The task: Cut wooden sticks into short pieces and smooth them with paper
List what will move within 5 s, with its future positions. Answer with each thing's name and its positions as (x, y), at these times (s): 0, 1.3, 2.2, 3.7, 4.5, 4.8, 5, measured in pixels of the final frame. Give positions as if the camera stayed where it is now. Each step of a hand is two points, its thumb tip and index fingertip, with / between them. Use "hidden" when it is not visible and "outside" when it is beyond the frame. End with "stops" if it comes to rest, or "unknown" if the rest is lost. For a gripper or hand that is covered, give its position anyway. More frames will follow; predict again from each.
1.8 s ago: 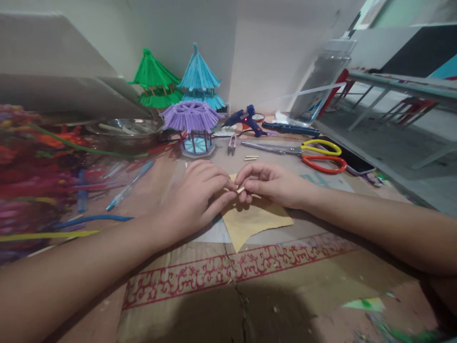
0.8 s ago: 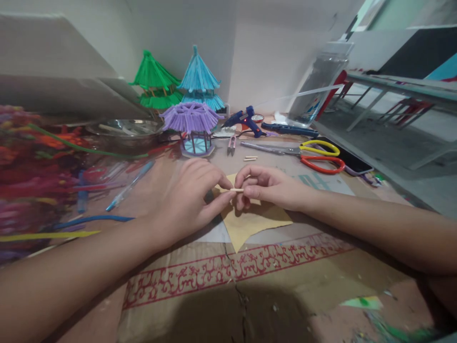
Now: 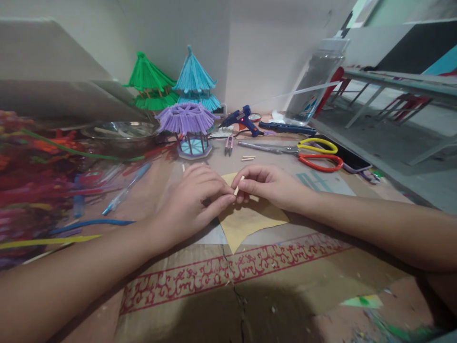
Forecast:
short wooden stick: (239, 186) hidden hidden hidden (250, 161) (244, 170) (237, 185)
left hand: (235, 198)/(233, 201) (234, 211)/(233, 193) (228, 212)/(241, 196) (232, 214)/(240, 198) (232, 211)/(238, 196) (226, 187)/(229, 185) (230, 188)/(231, 192)
right hand: (231, 187)/(234, 191) (245, 191)/(239, 199) (242, 185)/(241, 192) (243, 183)/(244, 189) (252, 156)/(248, 161) (242, 170)/(243, 171) (236, 180)/(238, 182)

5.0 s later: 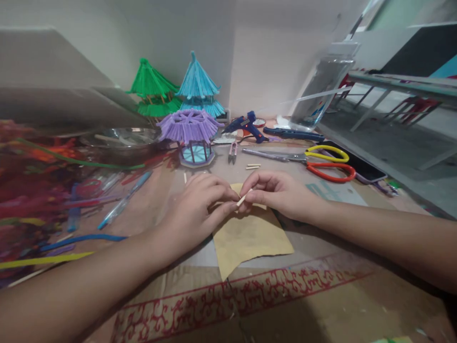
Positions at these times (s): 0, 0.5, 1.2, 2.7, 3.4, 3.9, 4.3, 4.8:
short wooden stick: (243, 199) (241, 198) (243, 197) (246, 195) (254, 180) (251, 188) (242, 193) (240, 205)
left hand: (235, 202)/(236, 206) (239, 207)/(239, 207) (239, 207)/(235, 210) (235, 215)/(239, 202) (235, 217)/(237, 199) (236, 218)/(238, 198) (235, 203)/(237, 199) (238, 207)/(239, 204)
right hand: (241, 196)/(243, 196) (237, 196)/(241, 195) (239, 201)/(240, 195) (238, 200)/(240, 198) (250, 184)/(249, 190) (245, 192)/(245, 200) (241, 206)/(237, 192) (238, 216)/(247, 203)

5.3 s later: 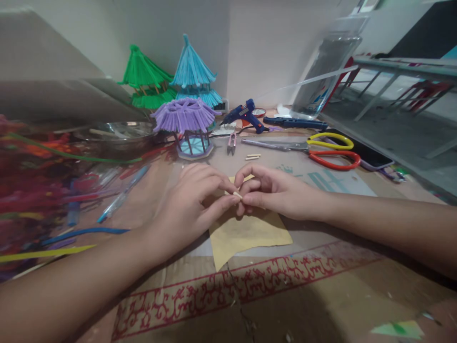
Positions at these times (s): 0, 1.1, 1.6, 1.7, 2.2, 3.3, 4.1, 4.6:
short wooden stick: (238, 195) (241, 191) (251, 180) (250, 179) (247, 196) (248, 193) (263, 156) (260, 153)
yellow sandpaper sheet: (245, 222) (245, 222) (245, 222) (245, 222) (249, 220) (248, 213) (244, 212) (244, 212)
left hand: (237, 198)/(234, 198) (233, 191)/(232, 189) (236, 213)/(236, 192) (236, 212)/(237, 192) (234, 214)/(239, 193) (235, 214)/(239, 193) (232, 211)/(236, 192) (233, 209)/(236, 193)
right hand: (238, 202)/(239, 190) (238, 200)/(236, 188) (247, 182)/(249, 185) (247, 183)/(249, 187) (246, 188)/(247, 194) (245, 187)/(247, 194) (262, 154)/(260, 155) (258, 155)/(255, 154)

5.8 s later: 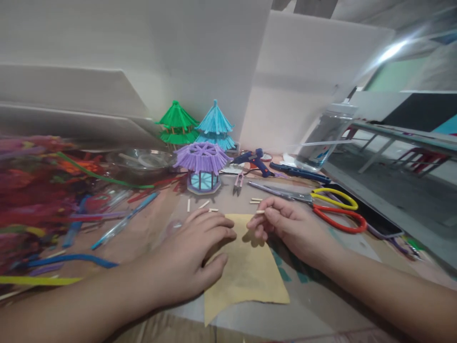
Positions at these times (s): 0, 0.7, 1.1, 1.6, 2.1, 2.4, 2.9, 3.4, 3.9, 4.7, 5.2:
short wooden stick: (257, 214) (253, 240) (241, 257) (243, 255) (247, 252) (257, 228) (255, 239) hidden hidden hidden (252, 220)
left hand: (225, 254)/(238, 241) (235, 252)/(237, 246) (239, 260)/(235, 266) (236, 261)/(236, 266) (236, 260)/(236, 262) (230, 268)/(236, 243) (230, 269)/(242, 245) (228, 268)/(241, 246) (228, 268)/(240, 249) (227, 266)/(239, 248) (229, 265)/(240, 242)
right hand: (262, 210)/(259, 216) (245, 240)/(249, 241) (237, 254)/(241, 259) (236, 255)/(240, 260) (242, 249)/(242, 257) (258, 225)/(255, 232) (251, 235)/(251, 243) (247, 232)/(248, 240) (244, 236)/(244, 245) (242, 236)/(242, 242) (251, 221)/(253, 221)

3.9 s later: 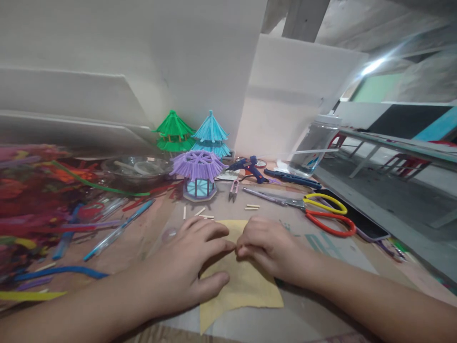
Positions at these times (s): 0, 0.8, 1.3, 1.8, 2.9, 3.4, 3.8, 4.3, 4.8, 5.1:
short wooden stick: hidden hidden (246, 226) (246, 236) (249, 229) (248, 228) (246, 231) (252, 226) (251, 227) (250, 234)
left hand: (222, 277)/(234, 256) (222, 274)/(233, 255) (223, 273)/(235, 249) (223, 270)/(233, 248) (224, 268)/(232, 250) (224, 268)/(233, 251) (224, 269)/(232, 251) (223, 268)/(232, 249) (221, 267)/(240, 259) (226, 275)/(241, 260)
right hand: (238, 243)/(238, 252) (236, 243)/(236, 249) (244, 227)/(247, 227) (245, 230)/(239, 235) (245, 232)/(237, 219) (246, 231)/(244, 228) (244, 233)/(238, 221) (246, 226)/(243, 229) (246, 228)/(246, 236) (245, 236)/(243, 246)

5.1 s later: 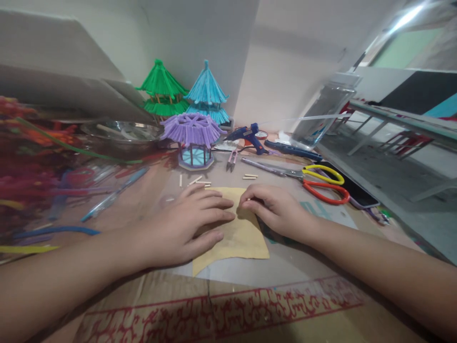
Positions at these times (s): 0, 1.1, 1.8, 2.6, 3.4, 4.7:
short wooden stick: (248, 200) hidden (239, 198) (230, 215) (230, 215) (228, 227)
left hand: (223, 234)/(238, 222) (222, 231)/(234, 223) (223, 230)/(233, 220) (228, 217)/(225, 224) (228, 214)/(223, 224) (219, 225)/(219, 233)
right hand: (243, 201)/(241, 210) (238, 209)/(237, 217) (239, 200)/(239, 200) (229, 215)/(229, 209) (231, 217)/(229, 212) (232, 226)/(222, 229)

